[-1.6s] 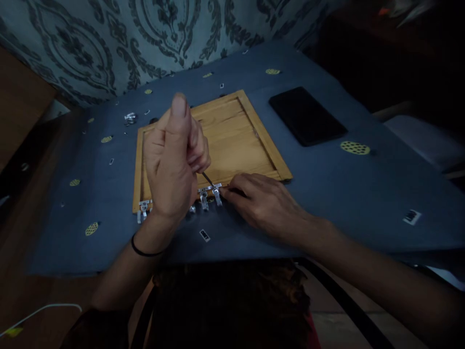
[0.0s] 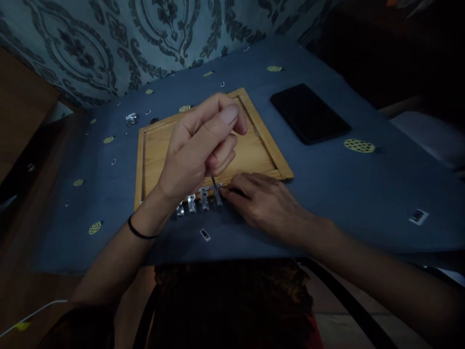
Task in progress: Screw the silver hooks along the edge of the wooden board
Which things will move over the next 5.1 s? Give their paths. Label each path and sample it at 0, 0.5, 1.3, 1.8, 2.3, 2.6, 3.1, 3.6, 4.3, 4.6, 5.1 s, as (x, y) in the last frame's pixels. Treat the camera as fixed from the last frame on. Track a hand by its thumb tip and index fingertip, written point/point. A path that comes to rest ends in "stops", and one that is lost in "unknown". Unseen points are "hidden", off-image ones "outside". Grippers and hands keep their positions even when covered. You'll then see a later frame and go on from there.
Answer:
yellow-handled screwdriver: (212, 175) (200, 175) (200, 175) (207, 176) (210, 178) (202, 172) (202, 177) (204, 178) (208, 184) stops
left hand: (245, 98)/(237, 134) (170, 26)/(202, 126) (188, 64)/(209, 134) (224, 91)/(223, 133) (236, 101)/(234, 137) (195, 80)/(204, 122) (199, 86)/(201, 131) (201, 81)/(206, 135) (204, 83)/(212, 147) (178, 76)/(205, 144) (183, 72)/(207, 145)

